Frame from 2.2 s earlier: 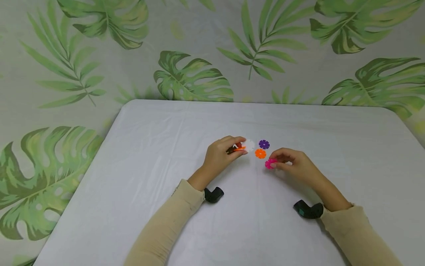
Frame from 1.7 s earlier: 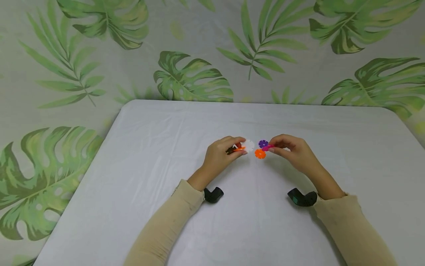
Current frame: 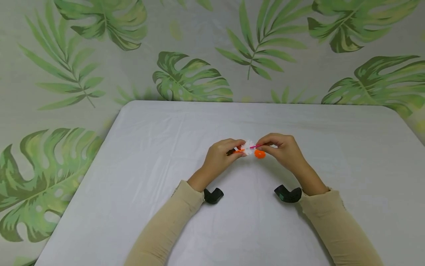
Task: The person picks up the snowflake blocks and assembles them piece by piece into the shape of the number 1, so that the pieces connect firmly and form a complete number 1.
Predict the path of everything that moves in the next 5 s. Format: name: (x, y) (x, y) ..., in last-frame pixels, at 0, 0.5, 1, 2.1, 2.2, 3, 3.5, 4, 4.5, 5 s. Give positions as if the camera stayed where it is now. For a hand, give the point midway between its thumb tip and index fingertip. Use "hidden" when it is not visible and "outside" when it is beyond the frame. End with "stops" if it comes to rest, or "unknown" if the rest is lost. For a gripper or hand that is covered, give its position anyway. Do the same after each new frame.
purple snowflake block: (263, 144) (263, 144) (263, 144) (263, 144) (263, 144) (263, 144) (263, 144) (266, 143) (268, 135) (261, 139)
right hand: (261, 147) (263, 145) (261, 147) (255, 148) (258, 146) (270, 141) (268, 142) (268, 142) (272, 136) (265, 141)

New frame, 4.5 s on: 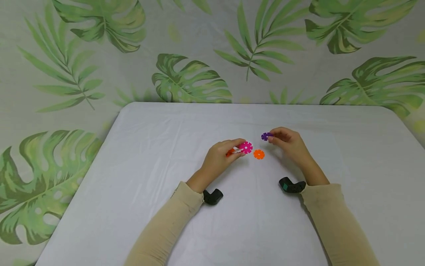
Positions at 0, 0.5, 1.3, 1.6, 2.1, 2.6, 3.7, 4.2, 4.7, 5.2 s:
pink snowflake block: (246, 148) (246, 147) (245, 149) (245, 150) (245, 152) (247, 149) (238, 153) (237, 151) stops
purple snowflake block: (266, 136) (259, 140) (257, 145) (257, 146) (255, 149) (257, 145) (247, 149) (246, 146) stops
right hand: (270, 137) (263, 142) (259, 146) (258, 148) (256, 151) (260, 146) (254, 149) (259, 141) (266, 145) (264, 150)

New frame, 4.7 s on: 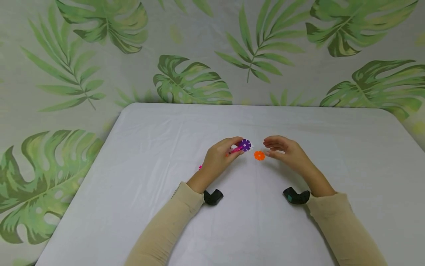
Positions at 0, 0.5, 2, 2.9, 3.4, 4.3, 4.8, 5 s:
orange snowflake block: (260, 156) (260, 156) (266, 143) (256, 142) (255, 144) (256, 144) (252, 146) (252, 146)
right hand: (267, 147) (264, 152) (268, 144) (258, 143) stops

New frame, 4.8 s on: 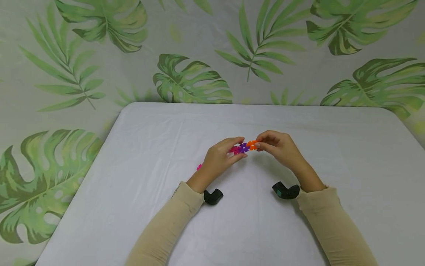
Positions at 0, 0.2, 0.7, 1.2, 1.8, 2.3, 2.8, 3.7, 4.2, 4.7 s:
chain of joined snowflake blocks: (232, 151) (231, 153) (231, 154) (230, 153) (225, 147) (221, 144) (220, 143) (222, 146) (224, 148) (225, 149)
pink snowflake block: (235, 150) (235, 151) (234, 153) (232, 152) (226, 147) (222, 144) (222, 143) (223, 145) (225, 148) (227, 148)
purple snowflake block: (244, 148) (243, 148) (240, 150) (237, 150) (232, 145) (228, 141) (228, 141) (229, 143) (231, 145) (232, 146)
orange snowflake block: (252, 145) (253, 145) (248, 147) (246, 146) (240, 141) (236, 136) (236, 136) (237, 138) (240, 141) (241, 142)
white snowflake block: hidden hidden hidden hidden (249, 146) (249, 146) (251, 146) (260, 134) (252, 137) (252, 139)
left hand: (248, 148) (248, 148) (248, 149) (247, 147) (242, 142) (237, 138) (237, 137) (239, 140) (241, 143) (242, 144)
right hand: (258, 145) (258, 145) (255, 145) (253, 143) (256, 141) (253, 143) (254, 144) (261, 133) (257, 137) (255, 140)

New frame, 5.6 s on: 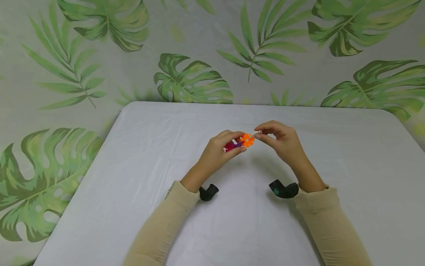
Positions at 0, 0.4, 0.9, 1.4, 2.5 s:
chain of joined snowflake blocks: (227, 149) (235, 171) (247, 176) (252, 173) hidden
pink snowflake block: (230, 146) (246, 157) (254, 160) (255, 157) hidden
purple snowflake block: (238, 144) (250, 146) (256, 149) (257, 147) hidden
orange snowflake block: (247, 140) (256, 138) (260, 138) (259, 137) hidden
white snowflake block: (256, 134) (262, 129) (262, 127) (258, 127) hidden
left hand: (248, 143) (252, 144) (257, 149) (257, 146) unknown
right hand: (258, 135) (265, 127) (265, 127) (262, 125) unknown

